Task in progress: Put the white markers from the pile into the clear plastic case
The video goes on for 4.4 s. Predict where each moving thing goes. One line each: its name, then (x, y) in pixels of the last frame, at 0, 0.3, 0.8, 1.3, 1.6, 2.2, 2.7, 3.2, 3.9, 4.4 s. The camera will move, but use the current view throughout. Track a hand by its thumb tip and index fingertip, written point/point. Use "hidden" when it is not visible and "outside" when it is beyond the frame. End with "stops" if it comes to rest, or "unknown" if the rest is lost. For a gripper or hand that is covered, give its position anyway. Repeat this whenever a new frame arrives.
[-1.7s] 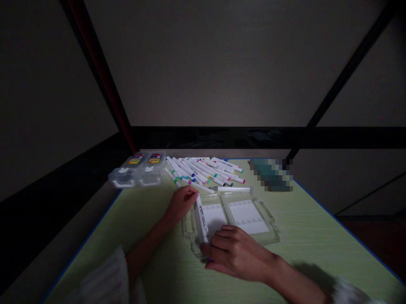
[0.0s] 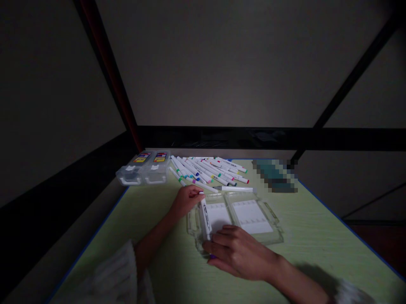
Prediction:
white marker with purple end: (206, 219) (206, 217) (206, 211) (209, 206) (210, 199) (218, 193) (234, 189) (258, 174) (261, 181) (262, 180)
left hand: (204, 196)/(204, 193) (203, 195)/(204, 192) (200, 190)/(200, 186) (197, 185)/(198, 182) (195, 183)/(195, 180) (193, 182)/(196, 180) (193, 183)/(196, 181) (194, 184)/(197, 183) (196, 186)/(198, 185) (196, 186)/(198, 186)
right hand: (209, 263)/(207, 251) (208, 263)/(207, 251) (213, 249)/(208, 239) (219, 236)/(211, 225) (227, 224)/(218, 214) (240, 205)/(240, 209) (245, 200)/(244, 204) (267, 187)/(270, 191) (268, 192)/(271, 196) (268, 192)/(272, 194)

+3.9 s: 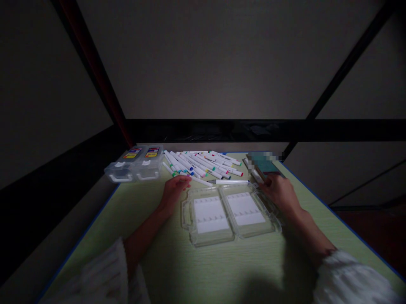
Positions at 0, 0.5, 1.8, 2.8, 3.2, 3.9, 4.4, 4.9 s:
right hand: (261, 184)/(264, 188) (262, 184)/(265, 186) (257, 181)/(257, 177) (258, 181)/(265, 186) (261, 181)/(268, 186) (263, 181)/(270, 186) (263, 181)/(271, 186) (260, 179)/(265, 185)

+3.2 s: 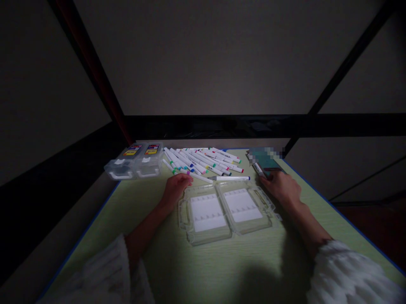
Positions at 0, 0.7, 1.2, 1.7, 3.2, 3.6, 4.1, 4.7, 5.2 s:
white marker with green band: (170, 168) (170, 168) (170, 168) (170, 168) (176, 175) stops
left hand: (192, 179)/(193, 181) (192, 179)/(193, 181) (192, 179)/(193, 181) (189, 178)/(190, 179) (180, 182)/(184, 176) (179, 184)/(187, 176) (176, 183)/(186, 174) (180, 182)/(187, 178) (179, 181)/(185, 177)
right hand: (261, 177)/(268, 182) (263, 177)/(271, 182) (263, 177)/(272, 182) (260, 175)/(265, 181) (237, 196)/(241, 201) (237, 197)/(240, 201) (237, 198)/(240, 202) (236, 199)/(240, 203) (234, 199)/(239, 204)

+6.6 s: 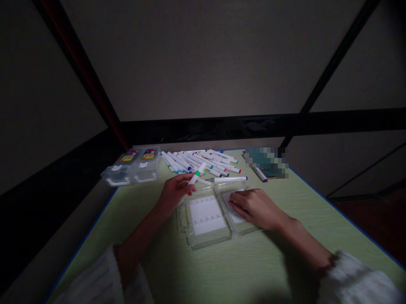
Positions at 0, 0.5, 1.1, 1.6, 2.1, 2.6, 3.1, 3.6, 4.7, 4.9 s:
white marker with green band: (193, 180) (207, 187) (221, 200) stops
left hand: (196, 185)/(196, 175) (207, 193)/(206, 188) (222, 205)/(217, 204) (223, 207)/(219, 207) (219, 202)/(217, 202) (221, 208)/(218, 206) (220, 203)/(218, 204) (220, 209)/(216, 207) (215, 215)/(227, 205) (214, 213)/(224, 202)
right hand: (230, 202)/(235, 206) (229, 199)/(232, 206) (222, 200)/(226, 198) (227, 192)/(228, 200) (235, 183)/(232, 182) (231, 187)/(230, 192) (232, 188)/(228, 187) stops

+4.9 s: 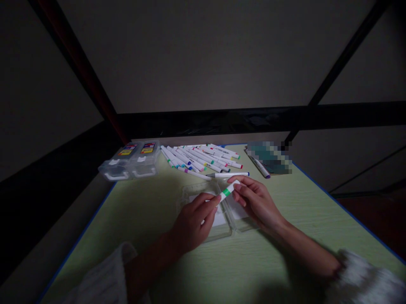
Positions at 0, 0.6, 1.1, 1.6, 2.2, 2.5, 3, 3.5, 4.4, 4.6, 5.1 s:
white marker with green band: (221, 197) (219, 200) (231, 208) (217, 209) (220, 217) (215, 212) (206, 210) (199, 206) (195, 211) stops
left hand: (213, 210)/(225, 199) (215, 210)/(220, 208) (226, 239)/(235, 213) (223, 206)/(227, 192) (226, 212)/(220, 183) (218, 205)/(210, 175) (206, 190)/(204, 181) (196, 183)/(193, 180) (192, 189)/(190, 190) stops
right hand: (232, 184)/(228, 183) (236, 183)/(231, 179) (236, 177)/(233, 179) (229, 187)/(223, 185) (226, 193)/(219, 180) (230, 195)/(231, 191) (212, 253)/(210, 247) (207, 238)/(200, 234) (200, 240)/(196, 239) (200, 240)/(199, 244) (200, 241)/(197, 243)

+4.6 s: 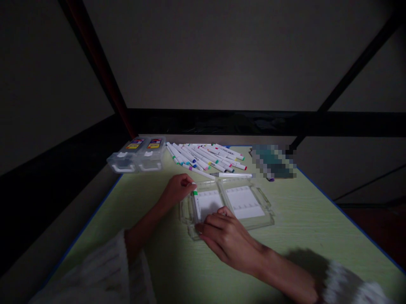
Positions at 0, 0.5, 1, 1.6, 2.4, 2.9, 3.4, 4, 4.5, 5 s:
right hand: (202, 235)/(200, 238) (202, 235)/(199, 237) (202, 237)/(194, 226) (202, 243)/(195, 228) (201, 244)/(194, 232) (201, 243)/(197, 233) (201, 243)/(199, 235) stops

